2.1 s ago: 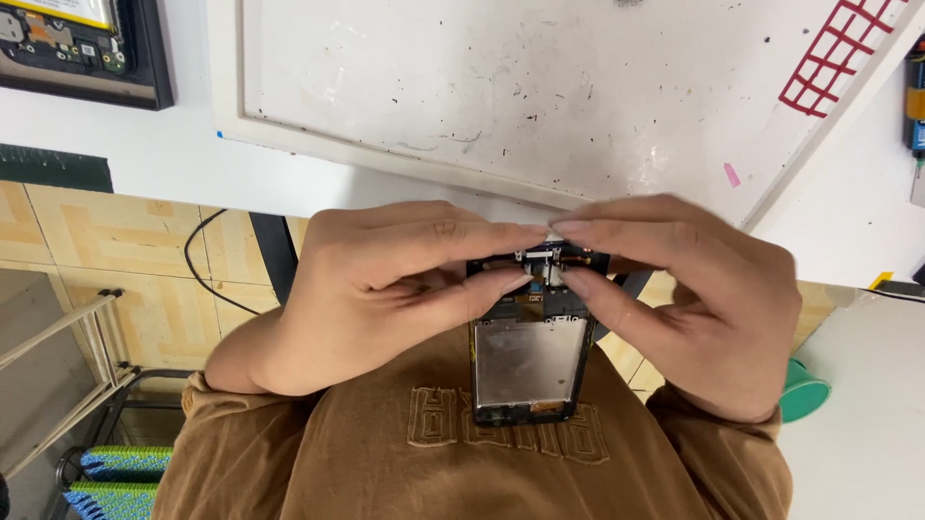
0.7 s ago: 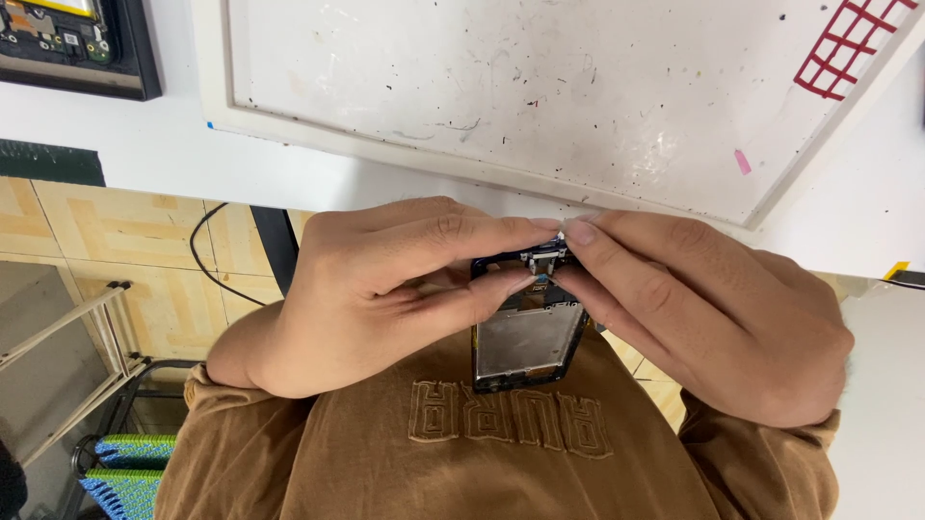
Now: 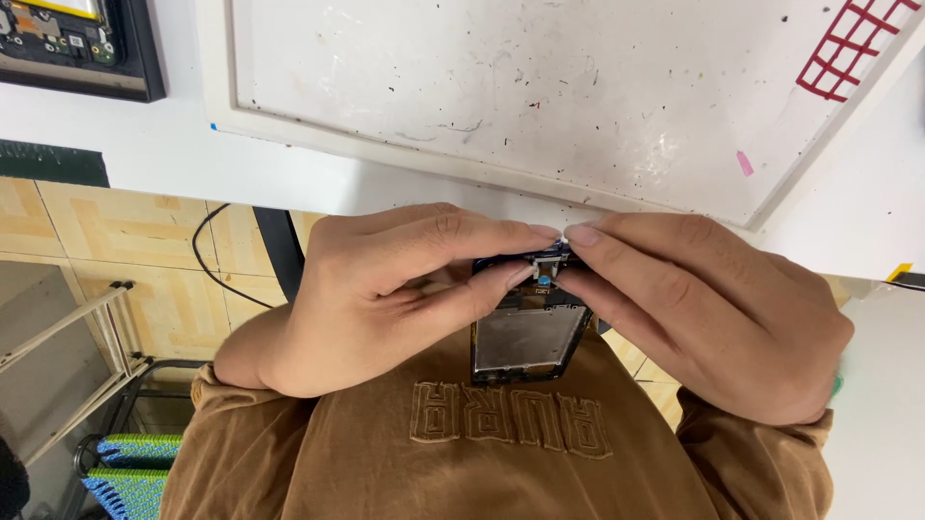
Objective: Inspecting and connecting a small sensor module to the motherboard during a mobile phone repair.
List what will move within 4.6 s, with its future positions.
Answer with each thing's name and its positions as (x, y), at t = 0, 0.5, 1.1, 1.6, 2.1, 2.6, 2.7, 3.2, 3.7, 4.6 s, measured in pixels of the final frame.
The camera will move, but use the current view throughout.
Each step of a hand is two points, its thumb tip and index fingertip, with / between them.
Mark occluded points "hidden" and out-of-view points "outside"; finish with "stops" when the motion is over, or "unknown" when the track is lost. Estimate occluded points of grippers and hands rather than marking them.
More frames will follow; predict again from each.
dark blue phone frame: (529, 315) (508, 321) (506, 325) (530, 315) (541, 326) (546, 318) (550, 327) (555, 329) (558, 325) (563, 323)
left hand: (520, 281)/(542, 234) (507, 274)/(519, 236) (509, 286)/(513, 255) (525, 285)/(537, 235) (537, 296)/(551, 252) (539, 286)/(553, 233) (536, 284)/(558, 241) (536, 298)/(556, 253) (543, 295)/(555, 251) (545, 288)/(562, 238)
right hand: (565, 278)/(583, 236) (548, 271)/(564, 234) (547, 274)/(566, 244) (567, 269)/(586, 232) (574, 274)/(604, 230) (590, 259)/(605, 220) (588, 260)/(602, 226) (584, 269)/(586, 238) (580, 271)/(580, 237) (585, 256)/(591, 229)

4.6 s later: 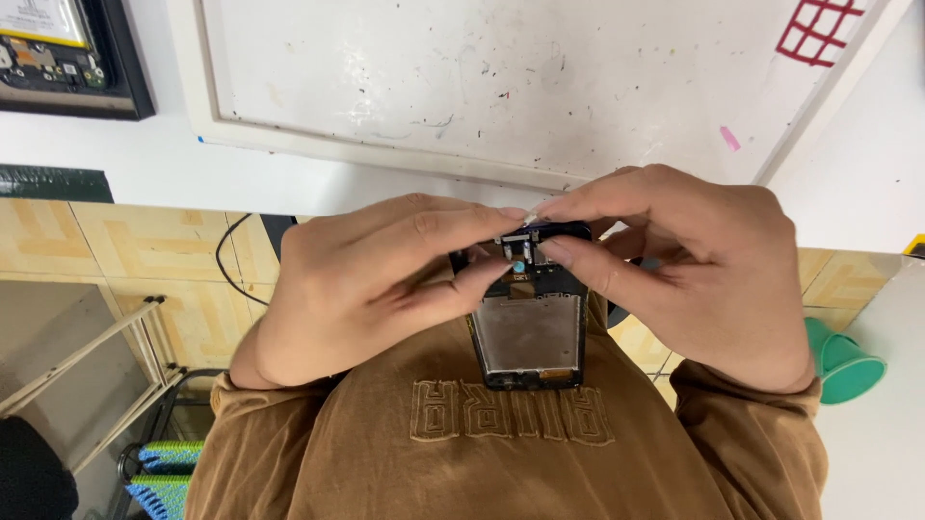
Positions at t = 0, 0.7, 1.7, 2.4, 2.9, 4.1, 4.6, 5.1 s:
dark blue phone frame: (526, 305) (515, 255) (487, 222) (468, 209) (470, 207) (471, 214) (461, 211) (479, 208)
small silver metal module: hidden outside (600, 119) (503, 153) (502, 157) (514, 165) (514, 168) (519, 160)
left hand: (508, 272)/(511, 220) (484, 179)/(492, 122) (460, 158)/(473, 115) (452, 159)/(466, 109) (455, 164)/(469, 110) (460, 175)/(470, 122) (458, 185)/(462, 117) (469, 179)/(479, 119)
right hand: (550, 239)/(551, 212) outside (588, 124)/(642, 98) (519, 169)/(527, 159) (516, 176)/(526, 158) (530, 179)/(540, 172) (525, 177)/(550, 171) (531, 179)/(551, 166)

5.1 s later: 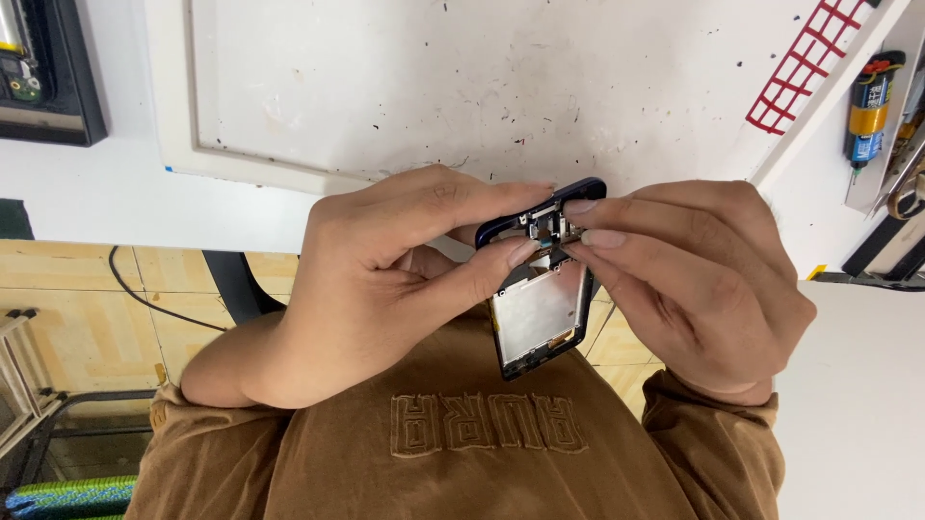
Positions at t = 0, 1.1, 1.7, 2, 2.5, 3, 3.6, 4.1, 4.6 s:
dark blue phone frame: (539, 282) (556, 285) (549, 294) (557, 306) (563, 312) (576, 333) (568, 321) (564, 301) (573, 295)
small silver metal module: (565, 227) (576, 238) (570, 249) (584, 269) (588, 260) (594, 268) (588, 284) (577, 264) (593, 261)
left hand: (524, 249)/(544, 193) (533, 235)/(556, 207) (530, 245)/(552, 215) (533, 262)/(556, 233) (538, 265)/(560, 229) (544, 273)/(571, 237) (543, 269)/(566, 240) (538, 255)/(556, 220) (542, 267)/(570, 240)
right hand: (571, 243)/(604, 238) (583, 258)/(602, 243) (597, 259)/(588, 261) (611, 283)/(627, 282) (607, 264)/(627, 269) (629, 280)/(655, 256) (596, 268)/(613, 260) (591, 270)/(594, 273) (608, 259)/(626, 257)

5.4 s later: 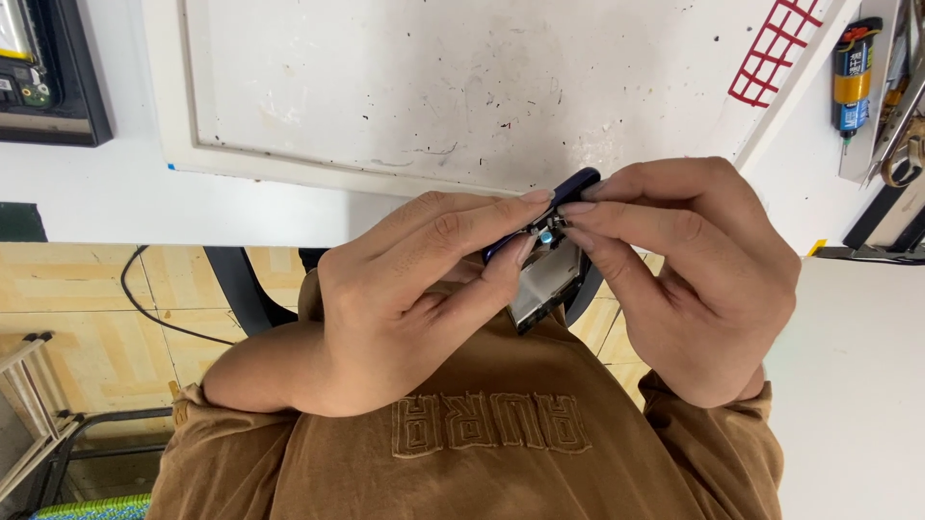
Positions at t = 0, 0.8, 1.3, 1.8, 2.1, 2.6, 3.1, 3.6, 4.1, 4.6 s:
dark blue phone frame: (545, 259) (546, 278) (553, 281) (552, 275) (549, 277) (546, 264) (545, 266) (546, 268) (548, 263) (551, 260)
small silver metal module: (556, 222) (569, 234) (570, 232) (568, 233) (569, 231) (577, 221) stops
left hand: (522, 240)/(535, 204) (513, 244)/(528, 201) (520, 244)/(530, 201) (519, 243)/(537, 207) (522, 246)/(541, 209) (525, 229)/(538, 193) (520, 223)/(538, 189) stops
right hand: (575, 214)/(584, 211) (574, 240)/(593, 217) (579, 242)/(597, 215) (593, 213)/(601, 216) (590, 223)/(600, 212) (585, 221)/(608, 213) (592, 213)/(604, 214) (588, 214)/(605, 208) (596, 209)/(602, 198) (587, 216)/(599, 210)

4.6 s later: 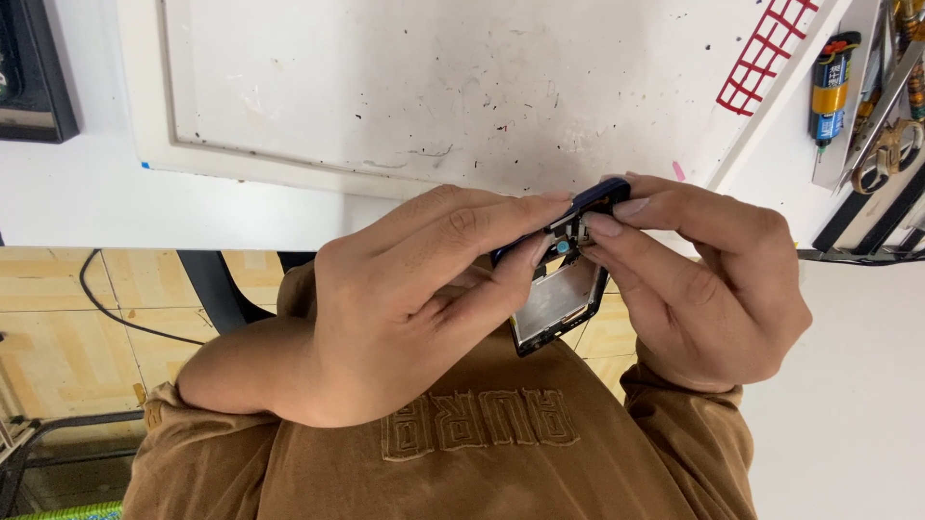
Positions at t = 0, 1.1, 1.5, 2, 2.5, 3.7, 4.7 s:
dark blue phone frame: (559, 272) (566, 271) (569, 273) (573, 280) (637, 277) (575, 275) (799, 216)
small silver metal module: (580, 233) (586, 237) (587, 239) (593, 247) hidden (603, 216) (901, 59)
left hand: (535, 236)/(558, 200) (550, 247)/(569, 210) (553, 242)/(576, 209) (558, 253)/(583, 218) (595, 272)/(627, 276) (557, 219)/(576, 175) unknown
right hand: (592, 226)/(606, 221) (593, 221)/(618, 228) (597, 231)/(618, 227) (600, 252)/(623, 236) (645, 292)/(702, 277) (595, 235)/(637, 228) (924, 95)/(899, 91)

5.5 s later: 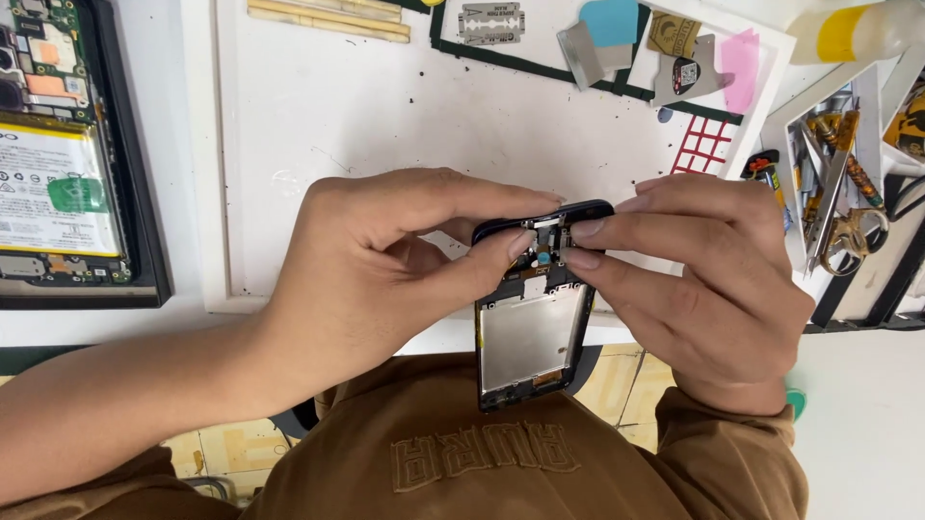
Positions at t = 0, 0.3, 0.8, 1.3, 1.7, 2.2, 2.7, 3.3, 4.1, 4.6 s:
dark blue phone frame: (535, 303) (530, 295) (526, 285) (527, 287) (532, 298) (529, 296) (535, 303) (535, 304) (530, 301) (524, 310)
small silver metal module: (565, 241) (559, 236) (552, 230) (564, 244) (568, 252) (562, 248) (567, 252) (563, 256) (558, 257) (553, 261)
left hand: (526, 245)/(552, 205) (519, 233)/(543, 201) (516, 227)/(541, 191) (523, 244)/(553, 207) (523, 252)/(552, 208) (523, 246)/(547, 212) (526, 256)/(549, 216) (527, 278)/(546, 225) (528, 271)/(545, 229) (523, 271)/(539, 236)
right hand: (575, 252)/(577, 259) (566, 246)/(570, 254) (558, 240)/(567, 243) (571, 245)/(573, 263) (574, 257)/(585, 267) (568, 254)/(579, 264) (573, 261)/(586, 270) (573, 267)/(583, 278) (570, 275)/(571, 270) (568, 279)/(566, 277)

